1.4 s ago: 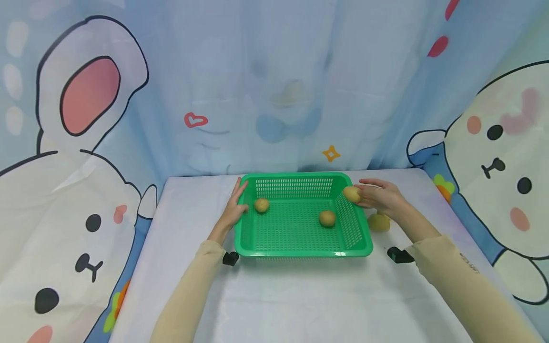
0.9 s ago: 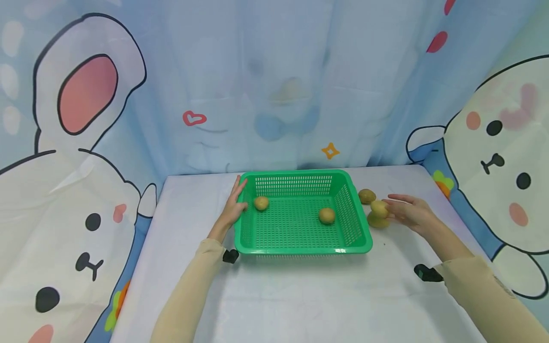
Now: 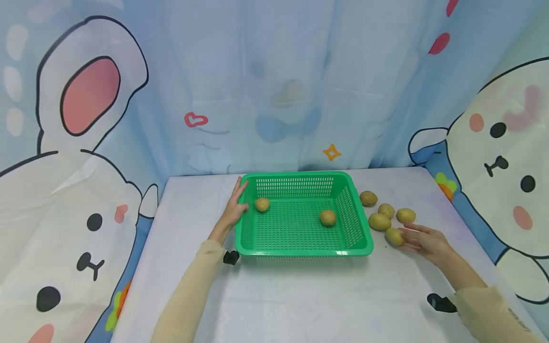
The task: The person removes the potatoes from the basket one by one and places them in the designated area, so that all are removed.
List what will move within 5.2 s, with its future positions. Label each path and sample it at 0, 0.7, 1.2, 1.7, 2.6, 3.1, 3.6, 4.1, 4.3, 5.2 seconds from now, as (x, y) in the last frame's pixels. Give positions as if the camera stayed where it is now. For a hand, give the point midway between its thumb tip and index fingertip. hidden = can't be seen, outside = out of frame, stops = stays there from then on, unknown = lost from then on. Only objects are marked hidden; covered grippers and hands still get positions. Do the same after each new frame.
small yellow potato: (262, 205) (262, 205) (262, 205) (262, 205) (262, 205) (262, 205) (262, 205) (259, 207) (260, 207) (275, 199)
right hand: (413, 226) (415, 224) (393, 193) (365, 175) (317, 172) (294, 180) (283, 193) (278, 198) (278, 199) (293, 191)

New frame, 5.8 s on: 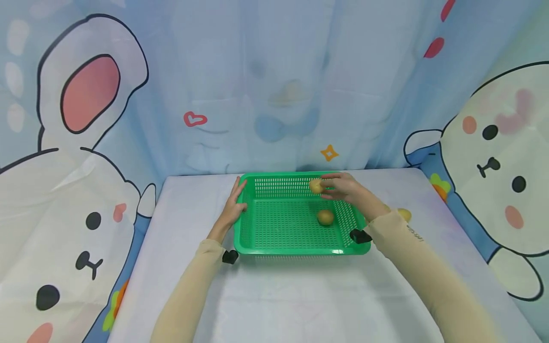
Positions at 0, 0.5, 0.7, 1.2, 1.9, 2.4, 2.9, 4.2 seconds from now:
small yellow potato: (317, 186) (359, 191) (368, 197) (394, 216) (401, 225) stops
right hand: (335, 180) (377, 186) (386, 190) (408, 210) (416, 221) unknown

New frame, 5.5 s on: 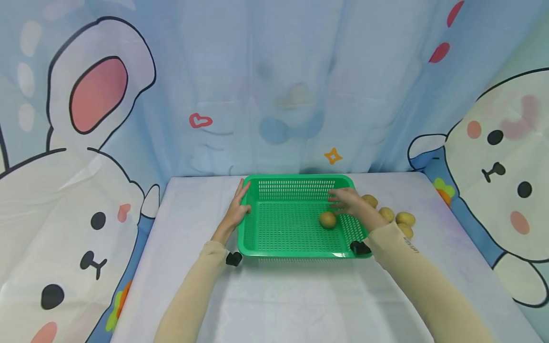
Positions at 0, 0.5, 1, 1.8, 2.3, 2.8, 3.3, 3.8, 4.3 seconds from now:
round brownish potato: (328, 220) (328, 220) (323, 218) (323, 214) (332, 197) (345, 189) (364, 179) (381, 190) (385, 200)
right hand: (343, 191) (339, 195) (334, 204) (336, 201) (347, 186) (361, 177) (381, 168) (399, 180) (402, 192)

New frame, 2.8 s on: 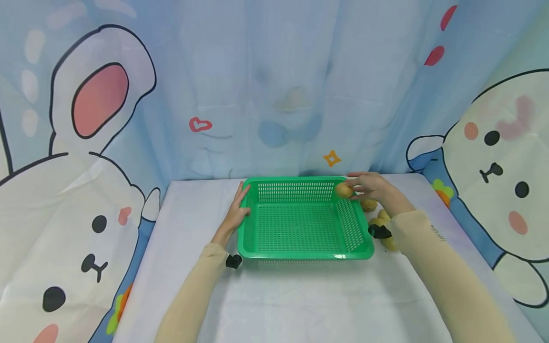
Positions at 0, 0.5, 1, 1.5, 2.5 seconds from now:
round brownish potato: (344, 191) (363, 181) (380, 191) (385, 202) (383, 204)
right hand: (359, 179) (379, 169) (398, 181) (401, 193) (401, 192)

